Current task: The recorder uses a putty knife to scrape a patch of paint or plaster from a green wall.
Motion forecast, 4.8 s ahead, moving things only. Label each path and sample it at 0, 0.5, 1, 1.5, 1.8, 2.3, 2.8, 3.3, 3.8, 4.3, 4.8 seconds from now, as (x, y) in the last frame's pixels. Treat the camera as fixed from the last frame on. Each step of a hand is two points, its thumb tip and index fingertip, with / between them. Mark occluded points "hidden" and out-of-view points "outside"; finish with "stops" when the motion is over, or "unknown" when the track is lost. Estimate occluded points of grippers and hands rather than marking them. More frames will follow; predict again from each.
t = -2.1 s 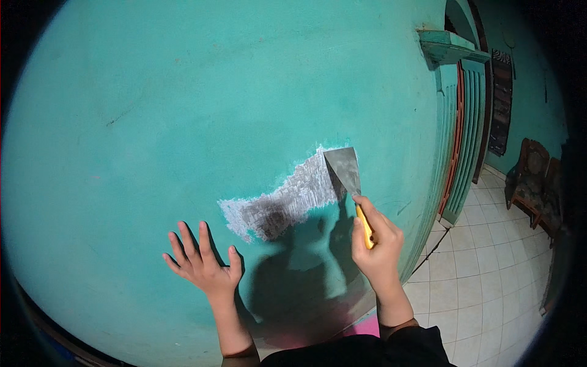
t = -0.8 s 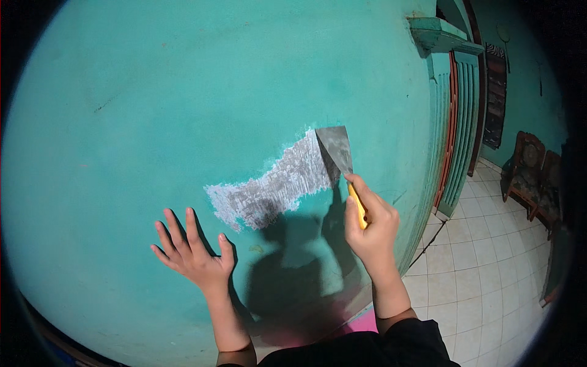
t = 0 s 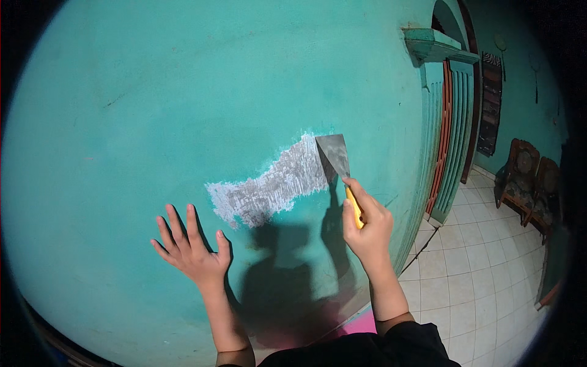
putty knife with yellow handle: (343, 173) (359, 153) (370, 149) (374, 156) (377, 155) (373, 156) stops
left hand: (215, 229)/(187, 204) (235, 209)/(205, 186) (261, 184)/(225, 165) (259, 191)/(222, 172) (258, 194)/(220, 174) (262, 191)/(226, 171) unknown
right hand: (347, 203)/(347, 178) (367, 185)/(365, 158) (378, 183)/(376, 156) (380, 187)/(383, 160) (383, 184)/(385, 158) (379, 184)/(381, 158) (378, 181)/(378, 157) (381, 181)/(381, 157) (378, 179)/(378, 156) stops

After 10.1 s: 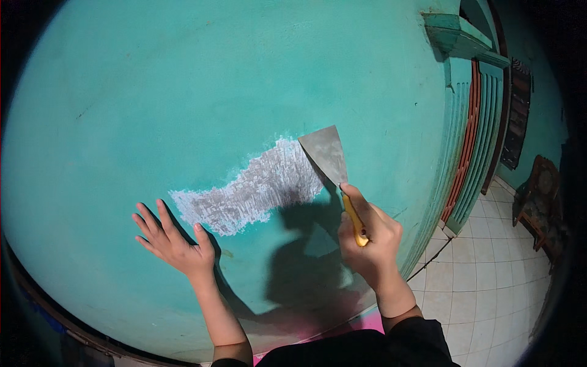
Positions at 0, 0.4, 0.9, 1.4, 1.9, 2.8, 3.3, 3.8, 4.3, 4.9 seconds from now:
putty knife with yellow handle: (338, 179) (334, 189) (337, 187) (329, 181) (327, 180) (318, 174) (309, 178) (281, 201) (251, 211) (260, 208)
right hand: (348, 217)/(346, 187) (344, 225)/(341, 195) (346, 224)/(345, 191) (335, 222)/(334, 191) (336, 221)/(334, 189) (325, 218)/(320, 184) (315, 219)/(309, 187) (288, 238)/(281, 204) (261, 252)/(250, 222) (269, 247)/(261, 219)

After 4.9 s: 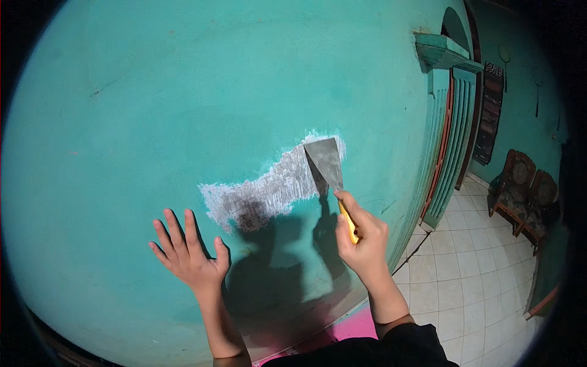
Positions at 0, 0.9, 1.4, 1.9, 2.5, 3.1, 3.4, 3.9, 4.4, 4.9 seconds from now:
putty knife with yellow handle: (335, 184) (347, 165) (345, 158) (347, 168) (342, 165) (341, 156) (344, 153) (340, 169) (339, 164) (335, 159)
left hand: (213, 235)/(184, 208) (224, 224)/(192, 198) stops
right hand: (341, 217)/(339, 192) (354, 199)/(350, 173) (350, 192)/(347, 165) (354, 199)/(350, 173) (350, 196)/(346, 170) (348, 189)/(344, 163) (352, 188)/(354, 160) (352, 198)/(352, 172) (350, 195)/(349, 170) (343, 190)/(343, 165)

